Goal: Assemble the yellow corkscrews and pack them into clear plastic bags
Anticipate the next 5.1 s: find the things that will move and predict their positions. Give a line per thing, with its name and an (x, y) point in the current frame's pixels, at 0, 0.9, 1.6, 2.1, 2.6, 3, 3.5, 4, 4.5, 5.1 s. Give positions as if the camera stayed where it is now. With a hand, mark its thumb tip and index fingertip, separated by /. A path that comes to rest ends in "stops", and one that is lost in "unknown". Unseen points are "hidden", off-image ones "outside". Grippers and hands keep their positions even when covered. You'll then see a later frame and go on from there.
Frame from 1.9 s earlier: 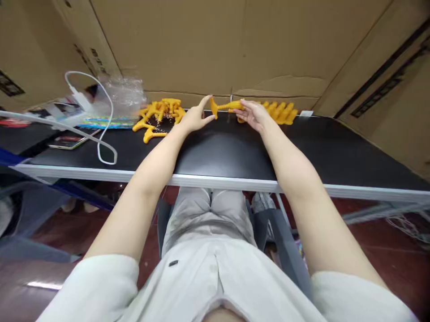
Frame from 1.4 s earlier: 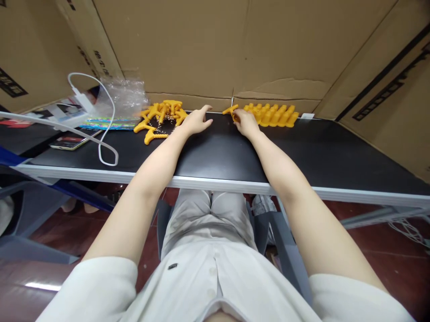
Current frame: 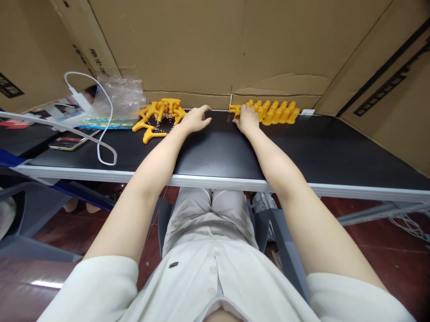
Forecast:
yellow corkscrew T-handle with metal spiral: (153, 135) (153, 135) (153, 135) (159, 134) (165, 134) (166, 130) (181, 123) (194, 117) (197, 117) (199, 114)
yellow corkscrew sleeve: hidden hidden (257, 120) (249, 120) stops
left hand: (208, 121)/(211, 112) (208, 120)/(210, 121) (208, 121)/(211, 123) (175, 117)/(178, 121) (171, 131)/(173, 136) (171, 130)/(174, 132) (170, 80)/(171, 77) (194, 93)/(194, 96) (199, 107)/(200, 105) (200, 120)/(199, 118)

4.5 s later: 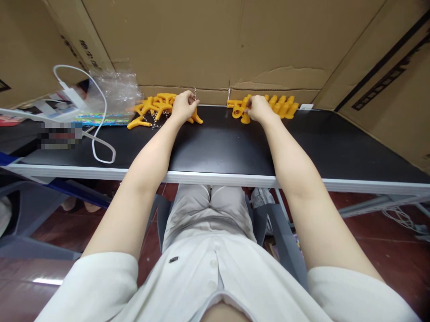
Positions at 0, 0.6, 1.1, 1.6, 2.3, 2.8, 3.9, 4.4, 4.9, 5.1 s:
yellow corkscrew T-handle with metal spiral: (195, 113) (196, 110) (198, 103) (203, 108) (205, 112) (203, 111) (208, 115) stops
yellow corkscrew sleeve: (246, 116) (245, 116) (246, 115) (240, 115) (232, 113) (234, 114) (226, 114) stops
left hand: (197, 102)/(197, 100) (198, 115)/(197, 114) (199, 110)/(200, 104) (199, 111)/(201, 104) (200, 117)/(203, 107) (198, 117)/(199, 105) (205, 121)/(205, 112) stops
right hand: (246, 112)/(245, 109) (243, 122)/(244, 113) (244, 123)/(245, 114) (243, 121)/(239, 114) (229, 119)/(228, 113) (233, 120)/(230, 112) (221, 121)/(222, 113) (221, 116)/(227, 111) (221, 98)/(225, 119) (221, 102)/(226, 117)

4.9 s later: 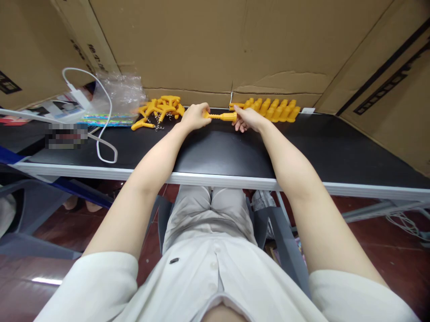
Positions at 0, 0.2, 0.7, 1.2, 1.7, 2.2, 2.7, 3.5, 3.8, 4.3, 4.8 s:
yellow corkscrew T-handle with metal spiral: (210, 116) (210, 115) (210, 115) (211, 115) (211, 115) (210, 116) (210, 115) (210, 116) (210, 115) (211, 114) (215, 108)
yellow corkscrew sleeve: (228, 116) (228, 116) (228, 116) (229, 115) (229, 115) (227, 116) (228, 115) (228, 115) (228, 115) (228, 114) (233, 106)
left hand: (208, 120)/(209, 114) (208, 120)/(209, 114) (208, 120)/(209, 112) (208, 121)/(209, 111) (211, 121)/(209, 111) (209, 122)/(208, 111) (210, 122)/(209, 111) (210, 121)/(208, 112) (210, 122)/(209, 111) (210, 121)/(209, 110) (211, 118)/(215, 96)
right hand: (223, 101)/(227, 121) (223, 105)/(229, 120) (225, 105)/(228, 119) (231, 105)/(231, 121) (229, 102)/(232, 121) (227, 113)/(230, 119) (228, 109)/(232, 119) (226, 106)/(231, 118) (228, 106)/(231, 118) (229, 106)/(231, 117) (234, 97)/(233, 106)

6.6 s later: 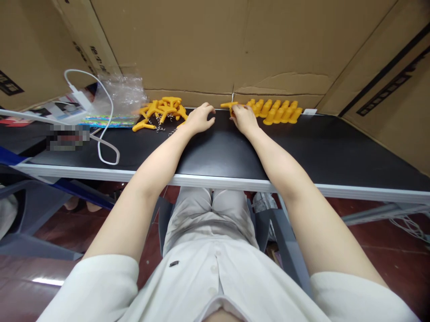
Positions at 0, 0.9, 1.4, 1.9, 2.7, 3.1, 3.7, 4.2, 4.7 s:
yellow corkscrew T-handle with metal spiral: (182, 112) (182, 112) (182, 112) (182, 112) (182, 112) (182, 112) (188, 121) (192, 115) (202, 105)
left hand: (212, 120)/(216, 116) (212, 122)/(216, 120) (213, 122)/(216, 120) (213, 122)/(216, 121) (212, 123)/(215, 122) (213, 123)/(215, 122) (187, 124)/(186, 118) (192, 121)/(192, 111) (202, 103)/(195, 90)
right hand: (233, 116)/(228, 111) (215, 113)/(223, 113) (243, 86)/(247, 98) (260, 112)/(266, 106) (265, 112)/(266, 109) (261, 110)/(263, 110) (258, 109)/(262, 110) (254, 111)/(261, 109) (251, 113)/(259, 107)

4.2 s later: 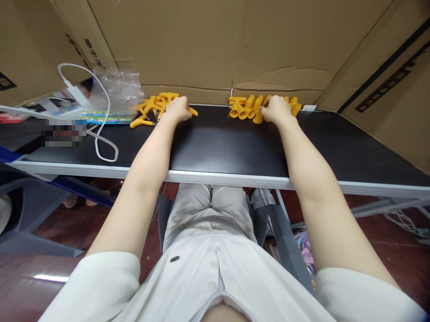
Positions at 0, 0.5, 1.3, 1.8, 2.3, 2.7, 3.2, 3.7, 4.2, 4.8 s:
yellow corkscrew T-handle with metal spiral: (190, 111) (200, 101) (206, 103) (208, 103) (208, 104) (215, 109) (216, 110) (214, 110) stops
yellow corkscrew sleeve: (265, 112) (260, 115) (245, 116) (238, 115) (233, 115) (234, 114) (235, 113) (234, 112) (234, 114) (231, 115)
left hand: (190, 117)/(190, 108) (200, 98)/(193, 86) (206, 100)/(198, 93) (207, 97)/(199, 95) (206, 97)/(197, 92) (211, 101)/(213, 102) (211, 115)/(214, 102) (208, 125)/(212, 110) (211, 121)/(213, 109) (207, 123)/(212, 111)
right hand: (253, 107)/(260, 105) (250, 110)/(258, 103) (238, 127)/(241, 114) (240, 122)/(235, 115) (229, 123)/(230, 116) (229, 120)/(230, 112) (232, 120)/(232, 111) (231, 120)/(230, 112) (229, 120)/(231, 112) (227, 113)/(236, 117)

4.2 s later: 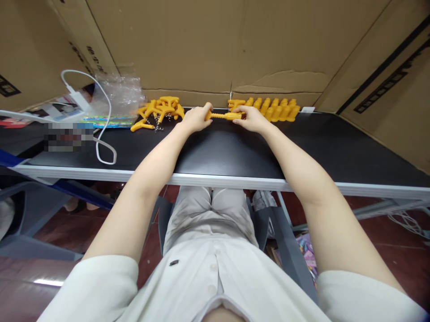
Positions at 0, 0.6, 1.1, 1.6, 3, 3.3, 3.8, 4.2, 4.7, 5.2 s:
right hand: (228, 123)/(230, 115) (226, 116)/(235, 120) (227, 109)/(233, 119) (235, 104)/(234, 119) (233, 105)/(234, 116) (229, 107)/(233, 114) (232, 103)/(232, 116) (231, 97)/(231, 115) (226, 112)/(231, 116) (224, 113)/(231, 117)

